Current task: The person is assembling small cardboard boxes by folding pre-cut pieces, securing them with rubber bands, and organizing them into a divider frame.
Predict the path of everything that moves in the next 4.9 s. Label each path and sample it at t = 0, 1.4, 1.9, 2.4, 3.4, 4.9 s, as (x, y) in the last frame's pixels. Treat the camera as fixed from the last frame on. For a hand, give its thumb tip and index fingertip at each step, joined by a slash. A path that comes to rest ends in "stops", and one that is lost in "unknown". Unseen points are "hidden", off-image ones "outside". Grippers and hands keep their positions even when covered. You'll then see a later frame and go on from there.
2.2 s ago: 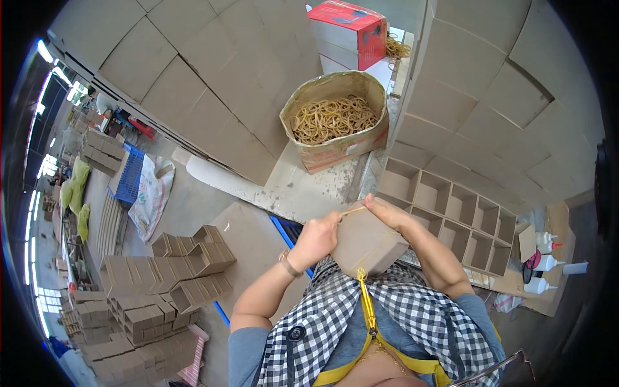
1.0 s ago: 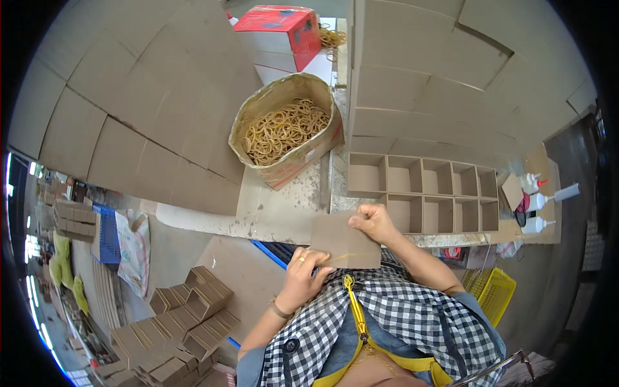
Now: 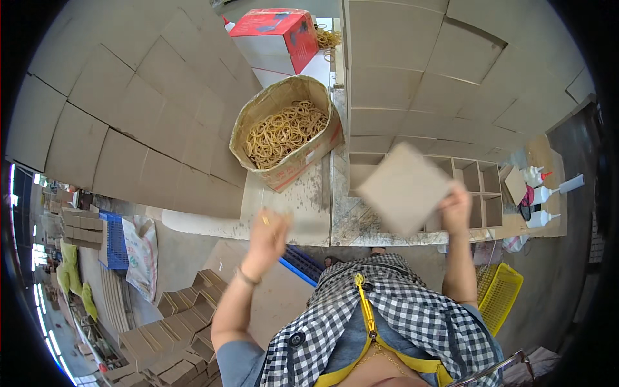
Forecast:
small open cardboard box: (405, 189) (369, 207) stops
small open cardboard box: (135, 348) (135, 348) (135, 348) (130, 353) (356, 260) (348, 243)
left hand: (285, 227)/(287, 226) (204, 300)/(195, 297) (135, 345)/(121, 350) (123, 361)/(120, 363) (317, 223)/(320, 224) (243, 227)/(243, 224)
right hand: (437, 196)/(434, 190) (334, 241)/(333, 235) (327, 261)/(327, 256) (300, 272)/(302, 269) (332, 238)/(324, 229) (362, 234)/(374, 236)

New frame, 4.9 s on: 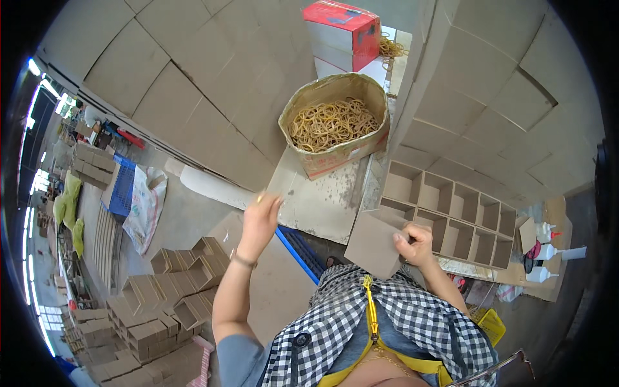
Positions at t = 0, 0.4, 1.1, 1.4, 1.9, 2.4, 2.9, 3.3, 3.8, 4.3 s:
small open cardboard box: (376, 243) (385, 246) (374, 233) (341, 196) stops
small open cardboard box: (141, 294) (141, 294) (141, 294) (141, 294) (143, 295) (283, 266) (325, 272) (316, 286) (324, 301) (360, 308)
yellow rubber band: hidden hidden hidden hidden hidden (280, 239) (310, 240) (343, 260) hidden hidden
left hand: (279, 200)/(279, 197) (329, 133)/(324, 135) (256, 265)/(250, 259) (212, 287)/(202, 282) (150, 294)/(143, 297) (259, 266)/(266, 268) (311, 240)/(314, 243) (337, 260)/(335, 263) (308, 316)/(309, 314) (369, 324)/(367, 329)
right hand: (394, 236)/(404, 241) (400, 247)/(410, 251) (392, 230)/(398, 233) (339, 224)/(349, 213) (342, 214)/(345, 199) (273, 243)/(258, 215) (321, 245)/(311, 239) (314, 259)/(324, 262) (321, 274)/(329, 278) (371, 277)/(372, 284)

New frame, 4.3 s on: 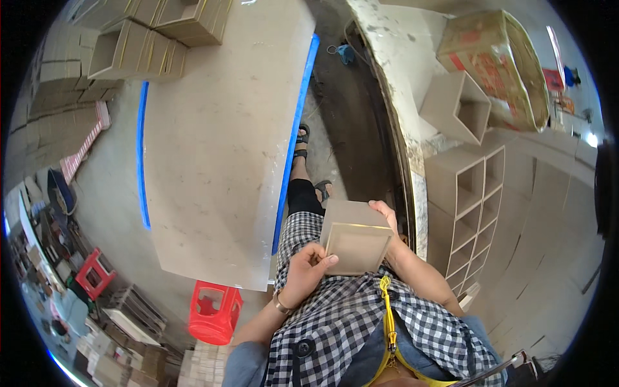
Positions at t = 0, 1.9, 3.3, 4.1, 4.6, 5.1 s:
small open cardboard box: (458, 184) (458, 184) (512, 179) (511, 165) (515, 168) (515, 170)
small open cardboard box: (356, 237) (441, 50) stops
row of open cardboard boxes: (461, 254) (461, 254) (494, 265) (494, 243) stops
left hand: (333, 258)/(325, 262) (343, 41)/(347, 29) (504, 215)/(500, 210) (505, 196)/(501, 186) stops
right hand: (372, 203)/(367, 212) (422, 95)/(433, 85) (476, 294)/(471, 297) (478, 280)/(475, 279) (484, 279)/(479, 281) (484, 280)/(480, 281)

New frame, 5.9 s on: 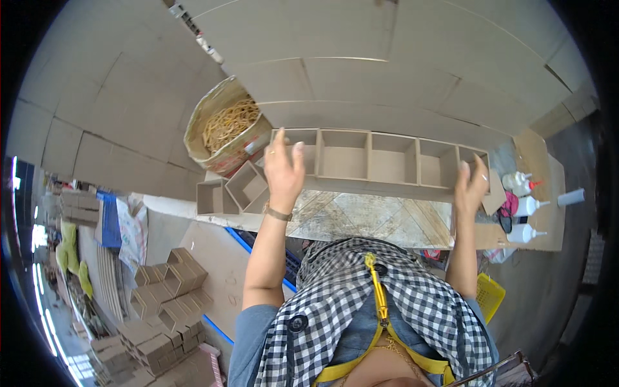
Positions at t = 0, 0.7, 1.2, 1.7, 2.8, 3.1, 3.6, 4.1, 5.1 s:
small open cardboard box: (248, 187) (248, 187) (248, 187) (263, 209) (448, 218) (446, 216) (452, 217) (455, 223) (501, 154)
small open cardboard box: (216, 197) (216, 197) (216, 197) (216, 197) (310, 232) (380, 214) (413, 214) (418, 221) (451, 153)
left hand: (298, 146)/(282, 130) (270, 168)/(276, 156) (262, 170)/(260, 155) (266, 238)/(267, 234) (316, 265)/(316, 252) (388, 244)/(388, 241) (418, 242)/(422, 237) (398, 241)/(412, 235) (324, 242)/(328, 238)
right hand: (465, 164)/(476, 156) (490, 193)/(489, 193) (486, 198)/(479, 191) (315, 240)/(308, 229) (457, 240)/(458, 239) (445, 245)/(450, 229) (436, 239)/(439, 231) (434, 228)/(439, 230) (479, 161)/(484, 156)

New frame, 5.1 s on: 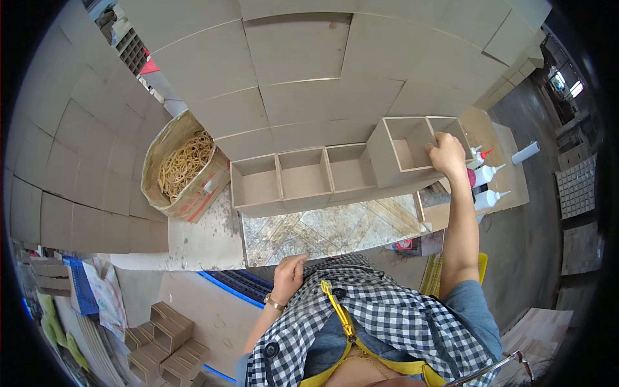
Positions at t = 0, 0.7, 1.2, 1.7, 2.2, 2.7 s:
left hand: (302, 262)/(305, 257) (307, 260)/(312, 252) (306, 263)/(310, 257) (286, 276)/(289, 272) (283, 279)/(285, 275) (293, 279)/(296, 274)
right hand: (431, 148)/(434, 143) (433, 147)/(437, 142) (432, 144)/(436, 141) (451, 123)/(460, 118) (465, 159)/(462, 156) unknown

